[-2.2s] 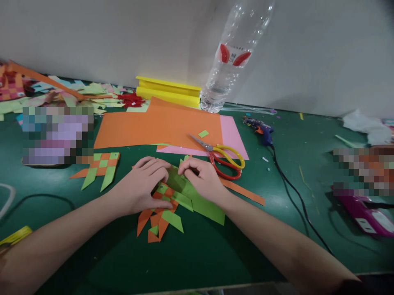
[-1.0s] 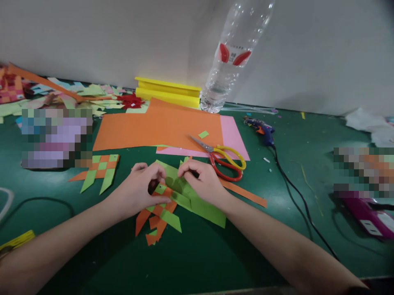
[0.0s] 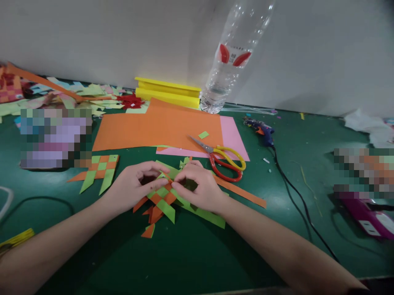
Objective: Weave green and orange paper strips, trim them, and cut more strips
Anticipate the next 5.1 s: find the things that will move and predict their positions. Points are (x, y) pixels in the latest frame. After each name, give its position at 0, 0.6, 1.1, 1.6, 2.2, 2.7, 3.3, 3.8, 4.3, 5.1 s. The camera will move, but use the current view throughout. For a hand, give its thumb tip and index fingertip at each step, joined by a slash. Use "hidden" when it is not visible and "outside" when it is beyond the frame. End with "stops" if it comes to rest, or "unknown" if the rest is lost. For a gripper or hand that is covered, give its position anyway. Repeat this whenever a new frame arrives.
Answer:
green and orange woven paper fish: (161, 192) (164, 191) (164, 193) (164, 193) (164, 197) (163, 192) (162, 190) (128, 147) (112, 149) (111, 153)
left hand: (170, 181)/(169, 175) (170, 181)/(169, 175) (171, 183)/(169, 183) (169, 182)/(167, 187) (168, 184)/(166, 192) (168, 182)/(168, 182) (167, 179)/(167, 176) (125, 139)/(123, 131) (108, 131)/(112, 126) (164, 191)/(170, 179)
right hand: (173, 184)/(178, 190) (175, 183)/(180, 189) (173, 182)/(175, 187) (175, 183)/(177, 191) (175, 184)/(176, 190) (175, 183)/(176, 188) (172, 184)/(175, 187) (176, 179)/(173, 184) (177, 179)/(174, 183) (191, 162)/(182, 172)

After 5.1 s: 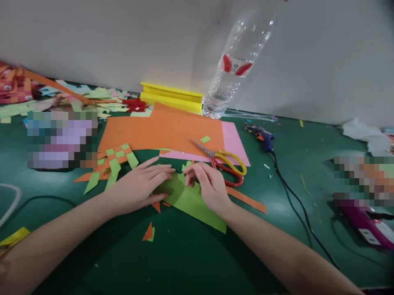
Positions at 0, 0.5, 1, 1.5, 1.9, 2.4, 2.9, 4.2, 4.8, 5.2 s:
green paper sheet: (188, 197) (189, 198) (188, 196) (179, 162) (192, 152) (203, 135) (188, 142) (186, 159) stops
left hand: (167, 194)/(173, 182) (168, 201)/(175, 179) (170, 193)/(175, 182) (160, 168)/(162, 158) (152, 167)/(154, 154) (163, 170)/(158, 142) (162, 172)/(159, 140) (167, 182)/(159, 182) (170, 189)/(170, 162) (166, 181)/(165, 170)
right hand: (195, 166)/(185, 176) (191, 173)/(182, 183) (196, 172)/(186, 170) (193, 182)/(189, 174) (179, 188)/(174, 174) (181, 190)/(177, 161) (179, 192)/(175, 163) (184, 176)/(179, 173) (184, 179)/(178, 163) (184, 175)/(179, 163)

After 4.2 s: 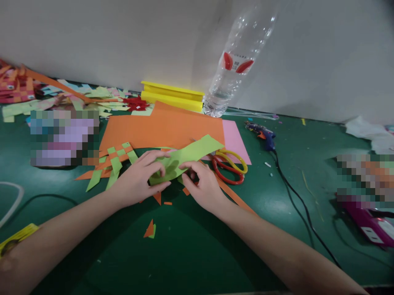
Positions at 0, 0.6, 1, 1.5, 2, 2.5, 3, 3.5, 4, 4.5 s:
green paper sheet: (187, 157) (187, 156) (185, 157) (187, 150) (220, 168) (227, 166) (223, 162) (228, 168) (228, 167) (226, 162)
left hand: (168, 180)/(160, 180) (171, 187)/(171, 160) (167, 179)/(165, 168) (161, 165)/(162, 158) (167, 179)/(172, 167) (170, 185)/(171, 162) (171, 185)/(171, 170) (173, 185)/(170, 184) (174, 183)/(171, 191) (174, 184)/(170, 192)
right hand: (184, 174)/(180, 171) (184, 177)/(178, 161) (185, 173)/(180, 161) (179, 179)/(177, 181) (173, 191)/(166, 180) (175, 183)/(173, 175) (176, 185)/(172, 174) (175, 182)/(176, 179) (175, 181)/(181, 179) (177, 180)/(180, 179)

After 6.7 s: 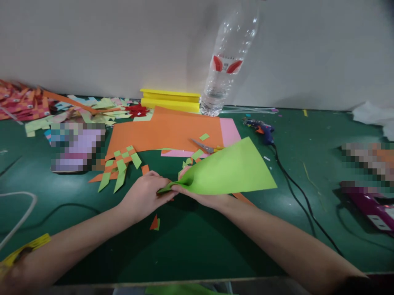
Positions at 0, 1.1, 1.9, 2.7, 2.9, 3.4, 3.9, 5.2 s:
green paper sheet: (222, 171) (220, 156) (220, 154) (221, 155) (220, 154) (221, 155) (221, 156) (223, 160)
left hand: (177, 188)/(168, 196) (175, 187)/(171, 196) (172, 179)/(172, 189) (176, 184)/(171, 196) stops
right hand: (171, 187)/(178, 188) (174, 178)/(176, 184) (178, 170)/(187, 181) (176, 173)/(184, 182) (176, 173)/(185, 183) (176, 172)/(186, 183) (176, 173)/(185, 184) (176, 175)/(183, 182)

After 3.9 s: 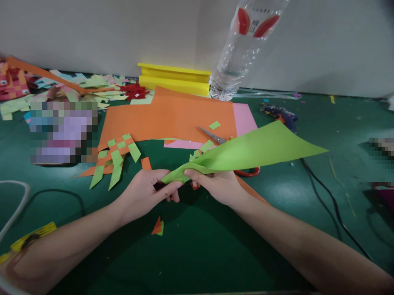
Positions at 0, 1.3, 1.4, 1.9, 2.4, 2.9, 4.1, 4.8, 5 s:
green paper sheet: (244, 152) (246, 158) (247, 157) (241, 151) (240, 150) (239, 152) (235, 153) (232, 150) (227, 147)
left hand: (182, 183)/(176, 199) (184, 186)/(178, 202) (183, 186)/(178, 202) (183, 185)/(179, 203) (182, 185)/(178, 202) (182, 186)/(178, 203) (184, 189)/(176, 204) (183, 192)/(176, 207) (184, 193)/(176, 206)
right hand: (183, 171)/(195, 184) (183, 174)/(191, 182) (182, 174)/(191, 182) (183, 174)/(190, 182) (183, 175)/(186, 181) (182, 177)/(188, 186) (180, 180)/(187, 188) (180, 179)/(182, 184) (181, 179)/(181, 181)

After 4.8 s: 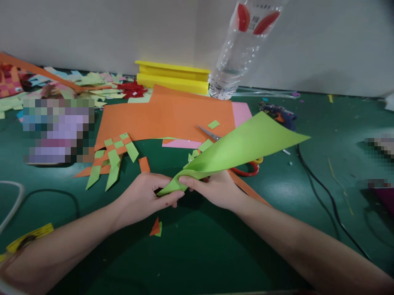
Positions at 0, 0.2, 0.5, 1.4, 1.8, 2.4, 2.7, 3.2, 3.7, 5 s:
green paper sheet: (231, 150) (227, 147) (225, 145) (224, 147) (220, 145) (212, 148) stops
left hand: (181, 193)/(174, 207) (182, 193)/(175, 206) (183, 193)/(175, 207) (182, 196)/(176, 209) (183, 199)/(176, 212) (185, 205)/(176, 216) (185, 206)/(176, 218) (188, 207)/(177, 219) (188, 214)/(180, 222) (188, 218)/(180, 223)
right hand: (178, 180)/(180, 184) (179, 180)/(179, 181) (178, 182)/(179, 180) (178, 183)/(180, 180) (179, 181)/(182, 180) (181, 177)/(185, 180) (180, 178)/(184, 179) (181, 180)/(186, 182) (180, 184)/(186, 180) (181, 182)/(189, 184)

